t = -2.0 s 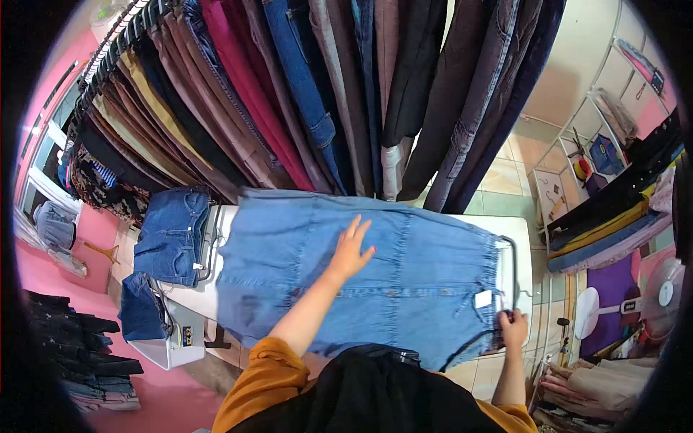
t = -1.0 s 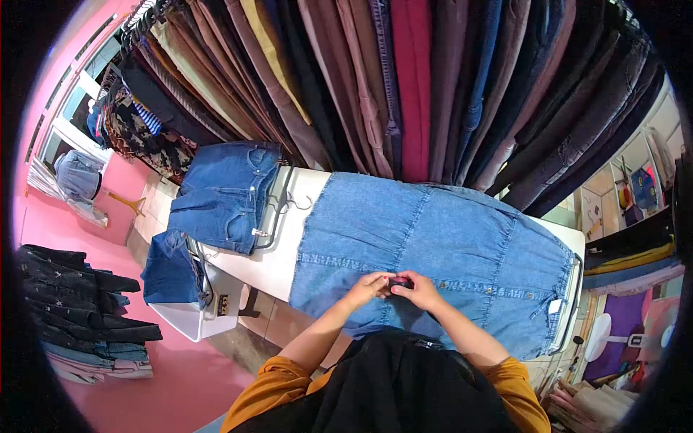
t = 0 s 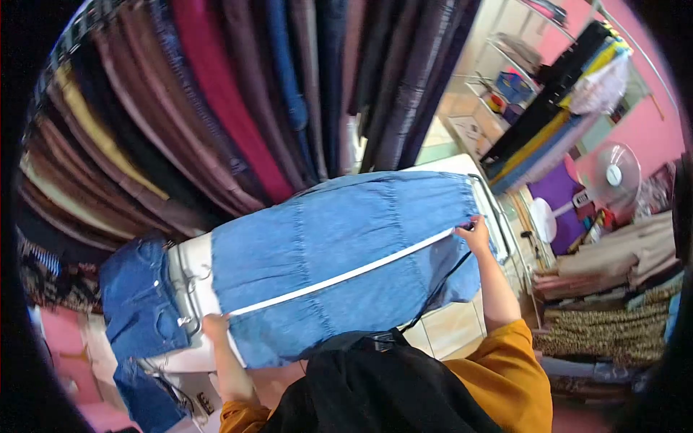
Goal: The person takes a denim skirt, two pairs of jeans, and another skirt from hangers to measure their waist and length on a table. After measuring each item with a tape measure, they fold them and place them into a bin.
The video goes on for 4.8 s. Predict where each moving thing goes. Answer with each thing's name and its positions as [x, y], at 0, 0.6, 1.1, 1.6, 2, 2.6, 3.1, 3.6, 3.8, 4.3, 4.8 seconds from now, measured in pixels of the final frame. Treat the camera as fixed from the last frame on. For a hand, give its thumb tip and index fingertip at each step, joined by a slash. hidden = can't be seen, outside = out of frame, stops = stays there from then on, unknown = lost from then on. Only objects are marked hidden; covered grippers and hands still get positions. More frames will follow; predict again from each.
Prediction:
light blue tiered denim skirt on hanger: [346, 265] [346, 265] [346, 265] [346, 265] [347, 255] [327, 264] [332, 267] [259, 327] [234, 377] outside [93, 309]
pink retractable tape measure: [469, 225] [495, 220] [488, 225] [506, 227] [568, 208] [493, 231] stops
left hand: [227, 314]/[223, 322] [221, 318]/[216, 320] [254, 289]/[254, 289] [373, 275]/[366, 250] [337, 274]/[332, 267] [304, 286]/[298, 273] [312, 317]/[299, 305] [275, 432]/[266, 427] outside unknown
right hand: [456, 231]/[473, 219] [482, 227]/[496, 220] [480, 233]/[484, 224] [500, 235]/[507, 223] [561, 213]/[571, 207] [471, 241]/[475, 236] [505, 223]/[501, 217] [418, 381]/[397, 368] [286, 425]/[268, 414] [182, 380]/[180, 379] [155, 283]/[154, 281]

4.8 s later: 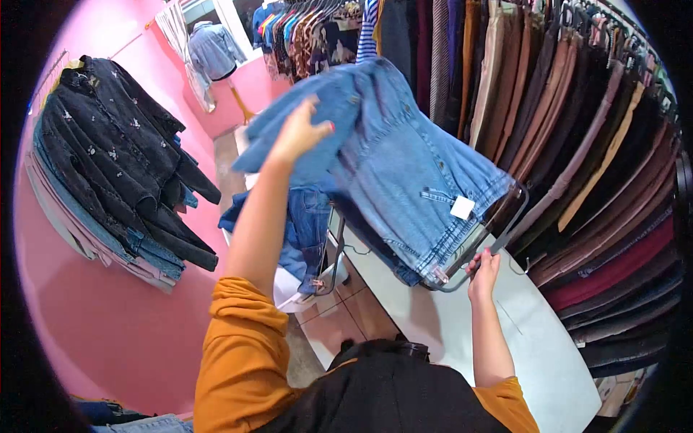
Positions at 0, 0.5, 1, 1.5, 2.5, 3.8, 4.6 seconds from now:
light blue tiered denim skirt on hanger: [379, 152] [421, 199] stops
blue straight denim skirt on hanger: [295, 233] [282, 221] [268, 220] [269, 221] [424, 208] outside [493, 384]
left hand: [330, 126]/[316, 98] [331, 274]/[319, 260] [276, 258]/[284, 252] [305, 257]/[313, 238] [309, 167]/[309, 151] outside [511, 326]/[505, 318]
right hand: [489, 249]/[487, 246] [415, 310]/[415, 306] [327, 294]/[328, 285] [321, 247]/[321, 240] outside unknown

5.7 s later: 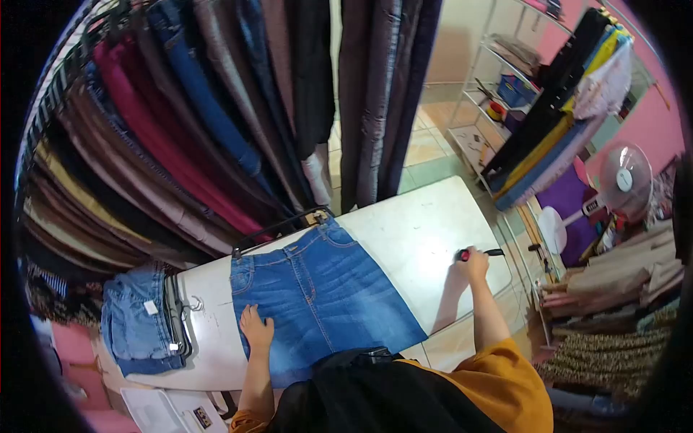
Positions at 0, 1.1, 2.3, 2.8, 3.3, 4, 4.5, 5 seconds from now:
blue straight denim skirt on hanger: [319, 309] [319, 309] [315, 306] [309, 316] [304, 297] [335, 289] stops
pink retractable tape measure: [465, 255] [336, 222] [286, 233] [297, 248] [450, 268] [380, 297] [342, 334] [528, 374]
left hand: [267, 319]/[255, 305] [236, 271]/[236, 271] [270, 392]/[251, 389] [263, 396]/[263, 394] [235, 267]/[223, 258] [291, 321]/[273, 310] [343, 326]/[346, 325] [340, 310]/[343, 317]
right hand: [460, 262]/[468, 251] [346, 232]/[356, 223] [295, 239]/[298, 222] [311, 253]/[312, 234] [442, 267]/[455, 260] [379, 304]/[382, 291] [351, 331]/[357, 330] [520, 375]/[525, 378]

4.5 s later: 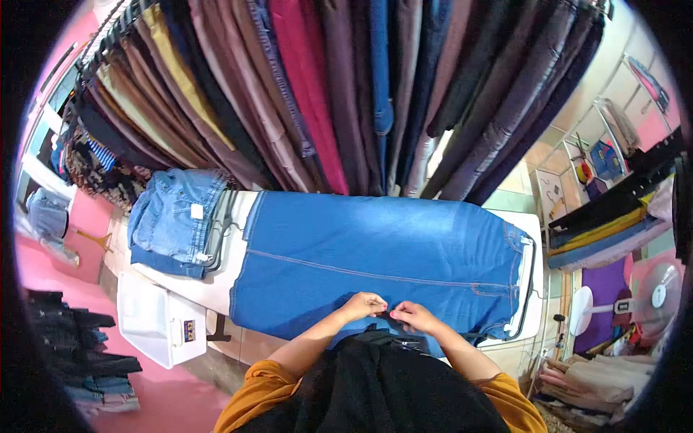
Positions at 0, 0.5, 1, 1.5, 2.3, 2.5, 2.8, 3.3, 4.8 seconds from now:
blue straight denim skirt on hanger: [374, 265] [374, 265] [374, 265] [374, 265] [374, 265] [374, 265] [374, 265] [374, 265] [352, 273]
pink retractable tape measure: [390, 313] [499, 430] [410, 303] [434, 270] [529, 292] [528, 292] [514, 289] [474, 299] hidden
left hand: [384, 305]/[386, 306] [387, 290]/[385, 298] [402, 299]/[408, 296] [274, 261]/[276, 260] [241, 247]/[239, 248] [241, 246]/[240, 247] [266, 249]/[267, 248] [364, 290]/[364, 256] [275, 284]/[278, 278]
right hand: [391, 313]/[395, 315] [493, 427]/[495, 431] [409, 307]/[414, 302] [429, 274]/[435, 267] [516, 294]/[528, 293] [516, 293]/[528, 292] [505, 291]/[514, 289] [467, 305]/[478, 293] [517, 292]/[520, 296]

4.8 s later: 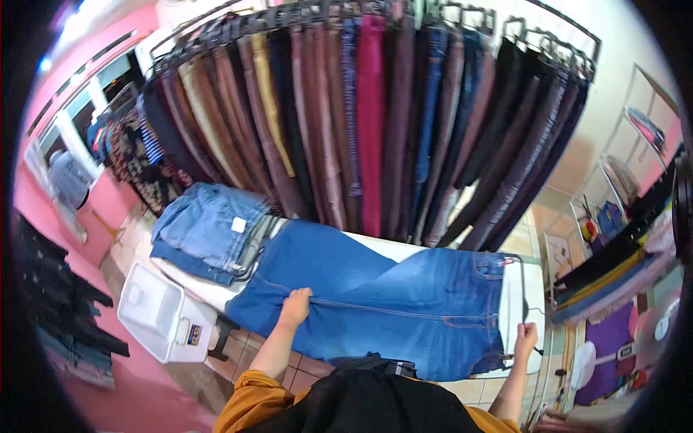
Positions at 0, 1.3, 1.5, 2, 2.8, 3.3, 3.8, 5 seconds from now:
blue straight denim skirt on hanger: [374, 305] [151, 281] [143, 224] [199, 229] stops
navy elastic-waist jeans on hanger: [547, 173] [547, 173] [547, 173] [547, 173] [547, 173] [547, 173] [547, 173] [553, 157]
left hand: [305, 300]/[309, 296] [61, 284]/[60, 281] [58, 209]/[53, 201] [189, 249]/[184, 232] [209, 240]/[205, 225] [233, 253]/[227, 240] [323, 294]/[313, 271] [339, 287]/[322, 278]
right hand: [521, 325]/[523, 329] [240, 255]/[244, 261] [218, 225]/[220, 230] [249, 250]/[269, 254] [277, 294]/[287, 293] [399, 306]/[406, 304] [432, 351]/[441, 340] [591, 56]/[591, 68]

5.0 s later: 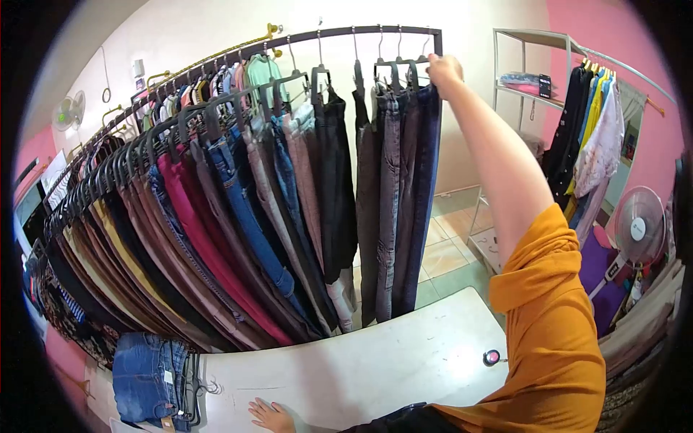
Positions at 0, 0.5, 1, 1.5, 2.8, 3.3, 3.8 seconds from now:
navy elastic-waist jeans on hanger: [426, 189] [461, 167] [512, 359] outside [375, 429] [375, 415] [375, 400]
left hand: [276, 404]/[257, 400] [274, 407]/[255, 402] [297, 419]/[267, 405] outside/[259, 411] [322, 422]/[312, 422] [341, 414]/[334, 399] [326, 383]/[317, 371]
right hand: [428, 54]/[432, 68] [512, 29]/[507, 42] unknown

